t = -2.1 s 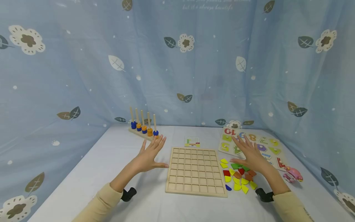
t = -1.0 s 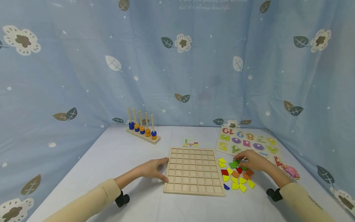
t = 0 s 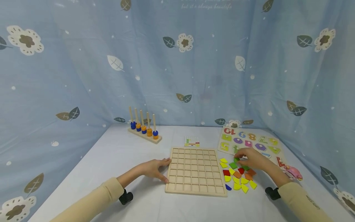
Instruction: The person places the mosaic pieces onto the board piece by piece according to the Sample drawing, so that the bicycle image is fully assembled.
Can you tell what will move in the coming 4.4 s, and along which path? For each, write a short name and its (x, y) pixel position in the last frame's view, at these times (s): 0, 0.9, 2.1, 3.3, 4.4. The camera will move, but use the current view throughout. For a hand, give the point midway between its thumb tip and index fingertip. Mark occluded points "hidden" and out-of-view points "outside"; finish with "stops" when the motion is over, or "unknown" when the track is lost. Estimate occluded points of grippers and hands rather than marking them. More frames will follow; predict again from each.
green square mosaic piece: (236, 160) (214, 151) (183, 156) (181, 160) (181, 161)
right hand: (235, 162) (213, 154) (182, 158) (179, 163) (195, 158)

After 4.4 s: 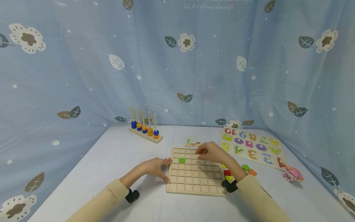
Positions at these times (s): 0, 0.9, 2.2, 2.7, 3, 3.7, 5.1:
green square mosaic piece: hidden hidden (233, 162) (224, 160) (217, 160) (199, 161) (181, 165)
right hand: (196, 158) (226, 166) (232, 165) (224, 163) (217, 162) (198, 163) (179, 168)

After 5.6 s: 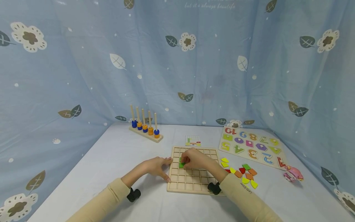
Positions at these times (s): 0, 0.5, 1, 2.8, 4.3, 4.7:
right hand: (181, 168) (182, 168) (188, 165) (249, 171) (255, 190) (256, 191)

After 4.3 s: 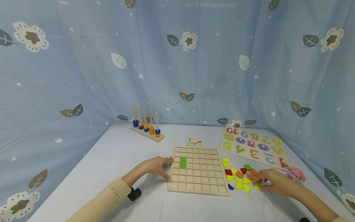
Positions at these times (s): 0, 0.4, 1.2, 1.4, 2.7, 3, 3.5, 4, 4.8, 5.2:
yellow trapezoid mosaic piece: (257, 185) (258, 187) (256, 186) (249, 181) (195, 158) (191, 157) (188, 159) stops
right hand: (256, 190) (257, 191) (256, 191) (248, 185) (193, 160) (189, 159) (186, 161) (187, 161) (199, 158) (214, 159)

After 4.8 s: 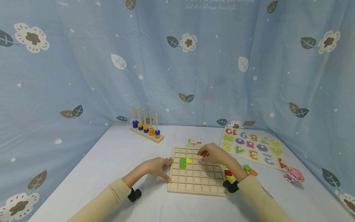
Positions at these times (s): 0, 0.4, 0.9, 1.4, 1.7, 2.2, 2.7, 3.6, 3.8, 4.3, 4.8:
green square mosaic piece: (247, 168) (247, 168) (247, 168) (247, 168) (247, 167) (247, 167) (246, 165) (221, 165) (214, 165) (200, 166) (189, 166)
right hand: (199, 159) (213, 160) (229, 167) (243, 171) (246, 171) (246, 171) (245, 170) (220, 169) (213, 169) (198, 169) (187, 170)

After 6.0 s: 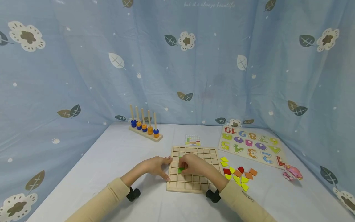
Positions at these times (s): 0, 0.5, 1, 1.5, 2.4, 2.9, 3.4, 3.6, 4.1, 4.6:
yellow trapezoid mosaic piece: (237, 185) (237, 185) (237, 185) (237, 185) (237, 185) (236, 186) (236, 186) (236, 187) (228, 180) (207, 174)
right hand: (180, 173) (184, 171) (205, 166) (225, 177) (236, 190) (236, 190) (236, 191) (236, 190) (228, 184) (206, 178)

